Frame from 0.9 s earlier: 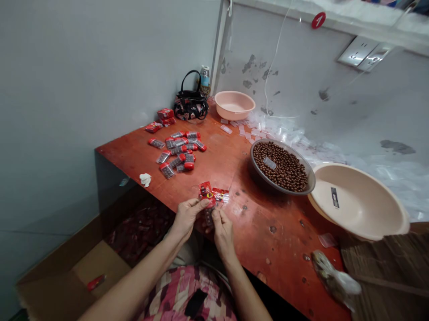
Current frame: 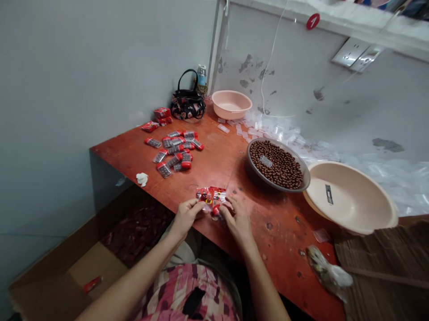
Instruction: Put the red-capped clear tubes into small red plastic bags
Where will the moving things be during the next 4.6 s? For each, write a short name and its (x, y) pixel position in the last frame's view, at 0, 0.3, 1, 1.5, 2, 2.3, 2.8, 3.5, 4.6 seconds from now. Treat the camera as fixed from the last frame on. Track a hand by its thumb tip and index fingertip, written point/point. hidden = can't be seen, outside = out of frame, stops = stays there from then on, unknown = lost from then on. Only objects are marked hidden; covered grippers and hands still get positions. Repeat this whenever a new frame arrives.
red-capped clear tube: (219, 211) (223, 218) (223, 218) (223, 218) (223, 218) (223, 218) (226, 216) (218, 214) (217, 211)
small red plastic bag: (205, 198) (213, 203) (208, 209) (207, 214) (200, 200) (194, 198) (196, 197) (203, 199) (207, 198)
left hand: (205, 203)/(207, 208) (213, 209)/(214, 211) (205, 213)/(207, 212) (202, 215)/(206, 216) (200, 207)/(203, 205) (194, 200)/(195, 202) (195, 195)/(196, 196) (202, 197)/(204, 197) (205, 196)/(206, 195)
right hand: (223, 207)/(224, 199) (217, 196)/(217, 199) (208, 198)/(210, 205) (205, 206)/(201, 196) (212, 194)/(211, 192) (219, 210)/(207, 205) (232, 219)/(235, 217) (221, 220)/(225, 218) (221, 217)/(225, 218)

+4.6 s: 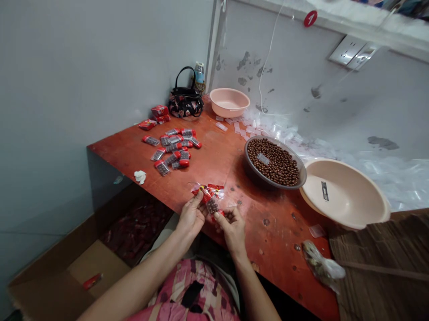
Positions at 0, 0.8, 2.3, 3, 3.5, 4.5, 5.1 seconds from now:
red-capped clear tube: (214, 208) (215, 203) (205, 201) hidden hidden hidden hidden
red-capped clear tube: (183, 155) (183, 155) (183, 155) (183, 155) (183, 155) (183, 155) (192, 188)
small red plastic bag: hidden hidden hidden (199, 195) (200, 195) (176, 193) (168, 187)
left hand: (202, 193)/(204, 192) (213, 199)/(214, 197) (204, 200)/(208, 201) (201, 205)/(200, 192) (200, 196)/(203, 194) (175, 193)/(177, 200) (166, 186)/(167, 186)
right hand: (218, 213)/(222, 215) (219, 210)/(222, 209) (224, 200)/(223, 207) (218, 203)/(218, 210) (212, 194)/(211, 198) (188, 161)/(179, 155) (191, 188)/(189, 192)

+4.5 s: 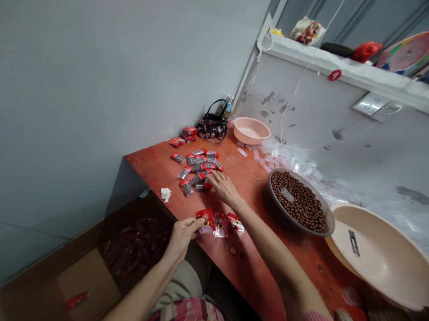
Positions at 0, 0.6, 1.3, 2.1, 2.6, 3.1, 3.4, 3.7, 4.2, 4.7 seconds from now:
red-capped clear tube: (207, 177) (217, 216) (223, 231) (225, 232) (226, 236) (226, 239) (227, 238) (224, 234) (219, 234) (210, 230)
small red plastic bag: (204, 220) (197, 211) (219, 214) (227, 213) (230, 215) (229, 219) (229, 218) (222, 218) (217, 225) (210, 229)
left hand: (204, 220)/(204, 227) (195, 210)/(195, 210) (220, 220)/(220, 219) (230, 225)/(230, 229) (232, 230)/(231, 240) (233, 233)/(237, 238) (230, 232)/(231, 240) (226, 229)/(227, 236) (225, 235)/(226, 240) (220, 240)/(221, 243)
right hand: (215, 186)/(207, 178) (220, 218)/(216, 221) (227, 238)/(224, 237) (232, 235)/(228, 240) (236, 234)/(229, 241) (234, 237)/(228, 244) (234, 238)/(230, 240) (229, 239)/(224, 236) (231, 243)/(230, 242) (221, 241)/(223, 242)

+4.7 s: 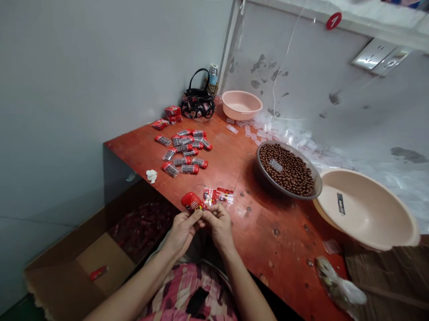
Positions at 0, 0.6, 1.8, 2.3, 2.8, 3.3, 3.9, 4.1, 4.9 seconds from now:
red-capped clear tube: (170, 169) (170, 169) (167, 169) (196, 196) (204, 204) (207, 203) (211, 203) (209, 203) (205, 205)
small red plastic bag: (209, 196) (209, 196) (169, 202) (177, 192) (193, 190) (202, 187) (205, 189) (203, 189) (199, 195)
left hand: (202, 211)/(203, 214) (207, 207)/(208, 194) (169, 201)/(170, 207) (177, 193)/(176, 192) (192, 189)/(193, 188) (203, 193)/(204, 194) (210, 199)/(211, 204) (211, 197)/(215, 203) (209, 205)/(210, 211)
right hand: (203, 212)/(207, 212) (225, 209)/(223, 210) (166, 174)/(171, 169) (200, 201)/(196, 204) (205, 212)/(202, 215) (209, 211)/(205, 210) (212, 208)/(208, 210) (212, 206)/(208, 213) (211, 209)/(210, 210)

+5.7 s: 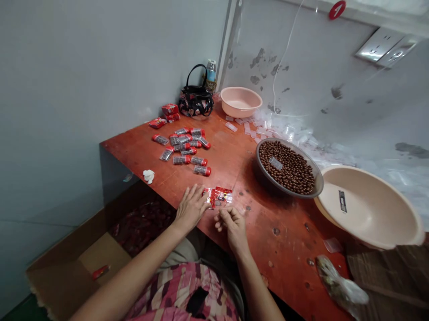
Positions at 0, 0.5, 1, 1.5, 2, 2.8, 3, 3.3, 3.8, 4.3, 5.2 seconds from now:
red-capped clear tube: (202, 170) (202, 170) (202, 170) (202, 170) (202, 170) (204, 167) (209, 170) (216, 176) (202, 199) stops
small red plastic bag: (208, 197) (208, 197) (208, 197) (208, 197) (209, 193) (191, 197) (179, 195) (180, 188) (189, 186) (194, 185) (197, 184)
left hand: (210, 205)/(211, 194) (208, 197)/(211, 194) (190, 188)/(188, 176) (190, 193)/(189, 179) (205, 198)/(209, 191) (190, 199)/(189, 203) (178, 196)/(178, 196) (176, 189)/(177, 189) (188, 188)/(188, 187) (196, 188)/(196, 189) (202, 192)/(205, 196)
right hand: (224, 210)/(222, 215) (222, 205)/(219, 209) (222, 209)/(220, 213) (218, 203)/(217, 208) (214, 195)/(215, 190) (193, 164)/(200, 164) (203, 168)/(201, 165) (209, 179)/(212, 176) (201, 207)/(202, 199) (205, 207)/(205, 201) (207, 205)/(205, 203)

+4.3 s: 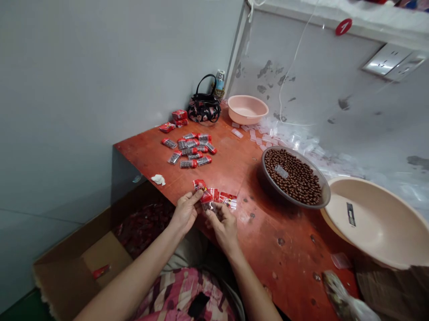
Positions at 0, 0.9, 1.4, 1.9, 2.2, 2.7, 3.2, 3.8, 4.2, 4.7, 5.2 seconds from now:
red-capped clear tube: (208, 203) (209, 204) (211, 204) (209, 206) (179, 204) hidden hidden hidden hidden hidden hidden
small red plastic bag: (200, 189) (203, 188) (207, 191) (205, 198) (173, 199) hidden hidden hidden hidden hidden hidden
red-capped clear tube: (188, 163) (188, 163) (188, 163) (188, 163) (188, 163) (188, 163) (188, 163) (187, 164) (195, 168) (206, 184) (205, 207)
small red plastic bag: hidden hidden hidden hidden (213, 198) (213, 198) (214, 196) (187, 203) (173, 195) (172, 194) (194, 192)
left hand: (203, 192)/(203, 193) (209, 197)/(211, 201) (215, 202)/(220, 205) (213, 212)/(215, 216) (177, 213)/(185, 211) (213, 203)/(214, 192) (212, 204)/(214, 193) (188, 205)/(187, 209) (170, 198)/(171, 195) (170, 194)/(171, 191) (191, 193)/(193, 193)
right hand: (211, 212)/(211, 206) (212, 210)/(211, 208) (216, 209)/(216, 211) (213, 215)/(219, 213) (203, 218)/(208, 214) (223, 210)/(222, 215) (220, 198)/(221, 193) (183, 163)/(191, 163) (192, 164)/(194, 163) (200, 185)/(203, 177) (204, 215)/(209, 199)

